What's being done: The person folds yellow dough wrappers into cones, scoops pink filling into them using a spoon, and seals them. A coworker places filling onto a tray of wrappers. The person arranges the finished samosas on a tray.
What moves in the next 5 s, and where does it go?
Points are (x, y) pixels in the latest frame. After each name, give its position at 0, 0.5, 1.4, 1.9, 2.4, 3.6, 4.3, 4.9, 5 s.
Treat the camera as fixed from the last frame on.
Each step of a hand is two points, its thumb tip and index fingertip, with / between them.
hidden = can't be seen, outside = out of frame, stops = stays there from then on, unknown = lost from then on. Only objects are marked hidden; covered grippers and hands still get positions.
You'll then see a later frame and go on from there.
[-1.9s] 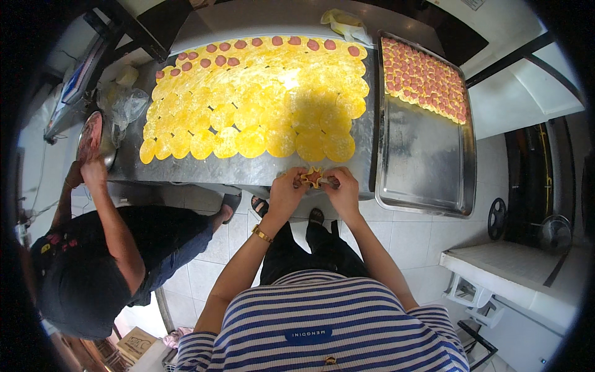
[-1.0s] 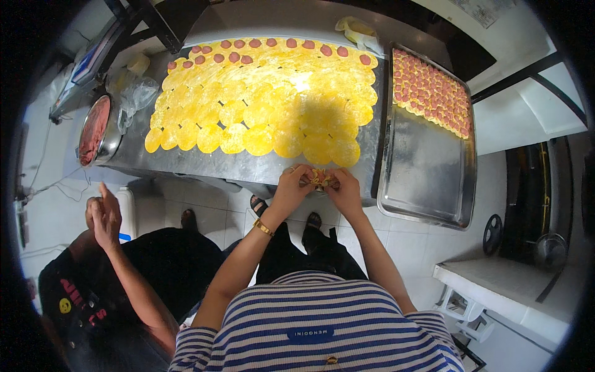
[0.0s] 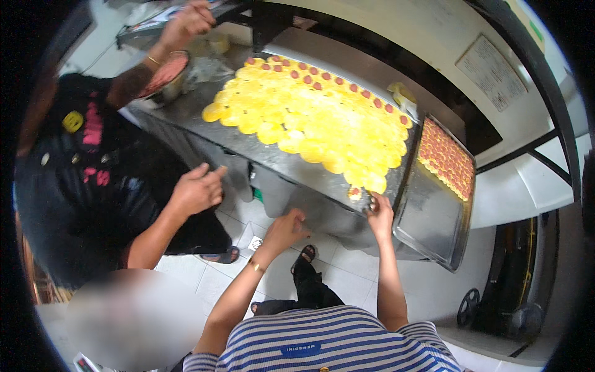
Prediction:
round measuring scoop with white handle: hidden hidden (126, 93) (146, 87) (147, 83) (145, 93) (149, 89) stops
long metal spoon: hidden hidden (138, 93) (159, 86) (157, 72) (151, 85) stops
left hand: (307, 237)/(300, 219) (192, 327)/(187, 323) (114, 173)/(116, 168) (152, 88)/(152, 89) (147, 84)/(148, 85) (148, 95)/(150, 99) (150, 92)/(152, 94) (155, 91)/(154, 96) (154, 89)/(153, 94)
right hand: (369, 212)/(370, 193) (206, 315)/(194, 306) (133, 163)/(133, 161) (172, 96)/(178, 88) (171, 79)/(176, 82) (161, 102)/(166, 99) (159, 107)/(166, 95) (153, 115)/(161, 101) (153, 115)/(161, 98)

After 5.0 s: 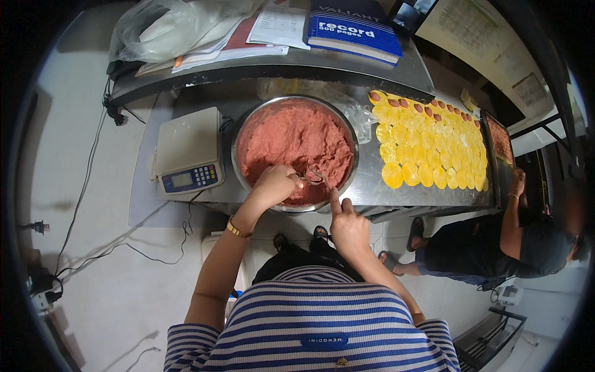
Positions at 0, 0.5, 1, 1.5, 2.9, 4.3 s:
round measuring scoop with white handle: (310, 178) (304, 173) (305, 164) (304, 160) (309, 166) (305, 146)
long metal spoon: (326, 182) (335, 175) (330, 172) (323, 175) (331, 169) (333, 165)
left hand: (295, 176)/(291, 184) (295, 180)/(289, 181) (292, 168)/(295, 175) (292, 166)/(293, 173) (286, 177)/(289, 173) (291, 156)/(289, 156)
right hand: (339, 218)/(336, 190) (349, 211)/(346, 186) (346, 215)/(343, 184) (340, 211)/(337, 181) (339, 181)/(332, 169) (346, 179)/(345, 187)

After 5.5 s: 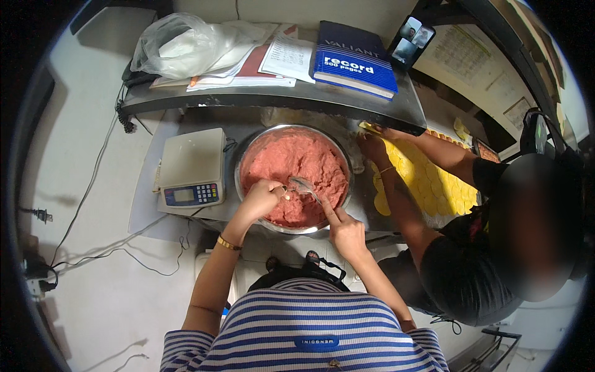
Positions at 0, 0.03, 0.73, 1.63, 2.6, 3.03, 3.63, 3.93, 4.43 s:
round measuring scoop with white handle: (294, 189) (294, 189) (298, 178) (300, 171) (294, 170) (293, 171) (288, 166) (294, 167) (288, 160)
long metal spoon: (311, 191) (311, 191) (328, 183) (347, 179) (343, 172) (326, 188) (347, 169) (334, 172) (340, 171)
left hand: (282, 188)/(283, 197) (282, 189)/(284, 198) (280, 185)/(282, 196) (288, 172)/(286, 176) (279, 172)/(279, 177) (277, 167)/(279, 170) (271, 167)/(274, 171) (284, 164)/(282, 170) (280, 167)/(277, 168)
right hand: (336, 224)/(326, 197) (336, 226)/(327, 199) (346, 201)/(337, 186) (356, 207)/(352, 185) (358, 195)/(349, 180) (348, 203)/(339, 191) (373, 192)/(364, 177) (353, 191)/(346, 179) (356, 196)/(349, 179)

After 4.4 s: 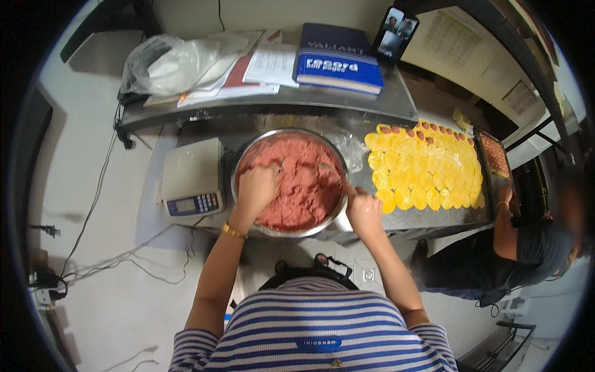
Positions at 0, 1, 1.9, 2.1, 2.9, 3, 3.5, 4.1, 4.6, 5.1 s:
round measuring scoop with white handle: (283, 167) (298, 171) (294, 175) (298, 173) (294, 183) (292, 185) (290, 188) (290, 185) (298, 189) (279, 191)
long metal spoon: (336, 175) (324, 174) (330, 183) (329, 186) (396, 151) (399, 142) (386, 161) (373, 178) (324, 189) (331, 197)
scooped ball of pink filling: hidden (303, 169) (309, 171) (311, 172) (391, 136) (390, 130) (382, 135) (373, 142) stops
left hand: (275, 175)/(273, 176) (286, 178)/(283, 180) (280, 184)/(277, 185) (284, 182)/(281, 183) (277, 193)/(279, 190) (275, 196)/(277, 193) (272, 199)/(274, 198) (275, 194)/(275, 195) (274, 194)/(279, 197) (265, 198)/(265, 200)
right hand: (353, 199)/(345, 182) (341, 203)/(338, 186) (348, 194)/(337, 196) (341, 197)/(333, 196) (402, 164)/(402, 162) (400, 160)/(401, 154) (388, 166)/(387, 161) (381, 197)/(375, 192) (350, 198)/(340, 189) (361, 213)/(355, 207)

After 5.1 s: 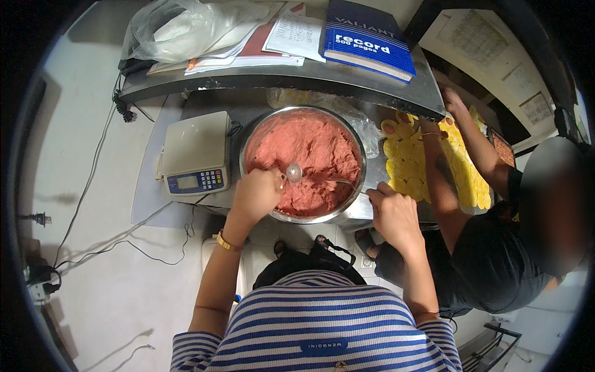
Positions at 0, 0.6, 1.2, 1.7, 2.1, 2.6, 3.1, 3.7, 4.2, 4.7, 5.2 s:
round measuring scoop with white handle: (292, 173) (310, 196) (304, 197) stops
long metal spoon: (348, 183) (350, 206) (346, 213) stops
left hand: (276, 179)/(275, 181) (304, 196)/(294, 199) (361, 277)/(365, 270) (311, 300)/(312, 293) (326, 268)/(328, 263) (381, 222)/(381, 218) (391, 226)/(391, 220) (404, 226)/(402, 220) (411, 200)/(407, 200) (418, 123)/(412, 125) (416, 128)/(412, 118)
right hand: (378, 203)/(372, 197) (361, 220)/(369, 197) outside (386, 308)/(380, 309) (396, 235)/(392, 229) (434, 147)/(431, 146) (422, 121)/(419, 121) (422, 123)/(419, 121) (423, 115)/(423, 112) (419, 144)/(420, 142) (420, 146)/(421, 143)

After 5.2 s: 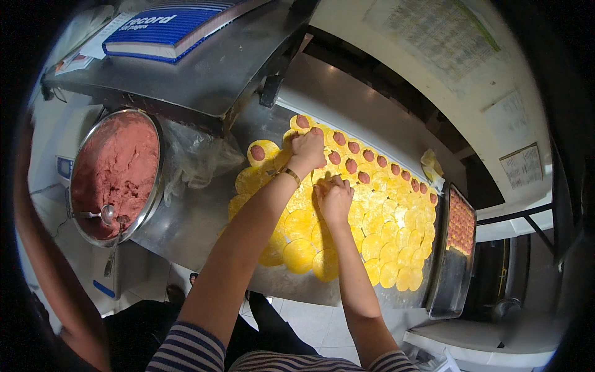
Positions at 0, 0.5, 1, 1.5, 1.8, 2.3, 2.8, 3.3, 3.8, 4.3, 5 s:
left hand: (320, 162)/(317, 146) (315, 155)/(315, 142) (309, 137)/(313, 139) (297, 132)/(299, 129) (268, 133)/(268, 133) (285, 171)/(293, 166) (294, 180)/(300, 177) (286, 179)/(290, 175) (259, 181)/(261, 173) (258, 202)/(259, 195) (234, 280)/(237, 272)
right hand: (319, 187)/(322, 184) (324, 191)/(328, 187) (329, 182)/(327, 168) (327, 170)/(326, 161) (328, 171)/(328, 164) (321, 185)/(315, 173) (325, 161)/(322, 154) (335, 150)/(328, 144) (297, 156)/(294, 148) (294, 148)/(291, 138) (271, 135)/(273, 137)

